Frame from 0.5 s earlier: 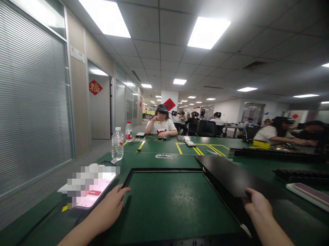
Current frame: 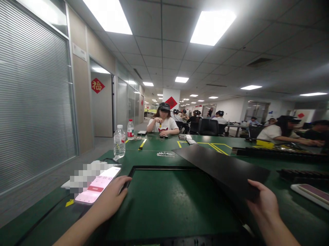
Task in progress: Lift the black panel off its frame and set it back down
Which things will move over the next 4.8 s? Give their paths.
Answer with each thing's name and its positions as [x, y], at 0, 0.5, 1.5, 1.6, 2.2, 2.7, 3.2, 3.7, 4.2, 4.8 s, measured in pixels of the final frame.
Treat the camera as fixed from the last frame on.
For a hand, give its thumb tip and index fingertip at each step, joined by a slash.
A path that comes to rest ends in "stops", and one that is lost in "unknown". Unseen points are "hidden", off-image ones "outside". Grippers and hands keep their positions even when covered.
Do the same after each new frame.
thin black rectangular panel: [216, 176] [187, 175] [169, 182] [170, 184] [169, 188] [168, 189] [170, 190] [170, 192] stops
left hand: [127, 187]/[131, 179] [125, 173]/[135, 173] [124, 176]/[129, 166] [125, 178]/[130, 169] [125, 184]/[129, 177] [124, 182]/[126, 176] [126, 183]/[128, 178] [132, 186]/[132, 182] [132, 187]/[132, 184] [134, 187]/[134, 184]

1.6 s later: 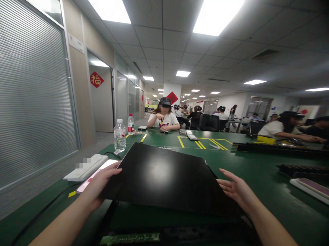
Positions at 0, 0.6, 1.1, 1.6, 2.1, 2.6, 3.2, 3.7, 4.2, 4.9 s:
thin black rectangular panel: [169, 176] [168, 180] [167, 181] [169, 182] [168, 183] [168, 184] [168, 184] [169, 186] stops
left hand: [123, 169]/[128, 161] [123, 175]/[127, 169] [122, 173]/[124, 167] [124, 174]/[126, 169] [130, 177]/[130, 173] [130, 178]/[130, 175] [132, 178]/[132, 176] [132, 181]/[132, 179] [130, 184]/[131, 180] [130, 184]/[132, 178]
right hand: [222, 173]/[220, 170] [223, 174]/[219, 171] [221, 175]/[216, 172] [221, 175]/[217, 174] [222, 174]/[218, 174] [222, 176]/[218, 176] [220, 176]/[217, 177] [218, 179]/[216, 181] stops

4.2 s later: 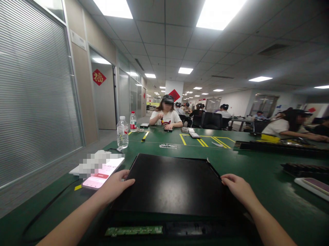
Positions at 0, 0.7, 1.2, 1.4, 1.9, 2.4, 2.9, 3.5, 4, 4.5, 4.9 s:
left hand: [136, 178]/[136, 174] [135, 178]/[137, 173] [133, 170]/[136, 168] [132, 169]/[135, 167] [130, 179]/[132, 178] [129, 184]/[129, 186] [129, 185]/[129, 186] [129, 185]/[128, 183] [131, 187]/[133, 176] [132, 186]/[136, 178] [132, 186]/[136, 178]

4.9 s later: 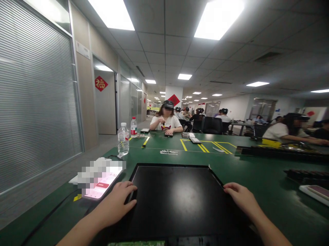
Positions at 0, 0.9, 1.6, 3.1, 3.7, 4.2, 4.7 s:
left hand: [135, 200]/[138, 191] [134, 200]/[138, 190] [122, 196]/[122, 197] [134, 176]/[132, 172] [135, 176]/[132, 173] [137, 176]/[134, 174] [135, 179]/[132, 176]
right hand: [228, 189]/[224, 189] [228, 189]/[224, 189] [229, 194]/[228, 193] [229, 183]/[227, 184] [228, 183]/[226, 184] [233, 184]/[229, 184] [233, 187]/[227, 184]

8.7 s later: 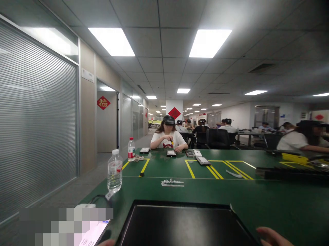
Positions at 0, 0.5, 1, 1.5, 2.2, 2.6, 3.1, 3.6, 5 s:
thin black rectangular panel: [185, 231] [185, 231] outside outside outside outside outside outside outside

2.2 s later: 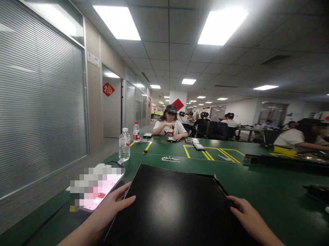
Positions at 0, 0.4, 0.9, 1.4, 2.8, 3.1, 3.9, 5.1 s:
thin black rectangular panel: [175, 205] [177, 199] [185, 197] [185, 201] [264, 192] [263, 193] [259, 190] [239, 177]
left hand: [136, 193]/[138, 180] [140, 189]/[139, 177] [131, 187]/[134, 173] [129, 183]/[139, 177] [141, 212]/[145, 206] [141, 213]/[145, 208] [140, 196]/[141, 187] [137, 193]/[139, 188]
right hand: [232, 205]/[226, 197] [234, 197]/[231, 195] unknown

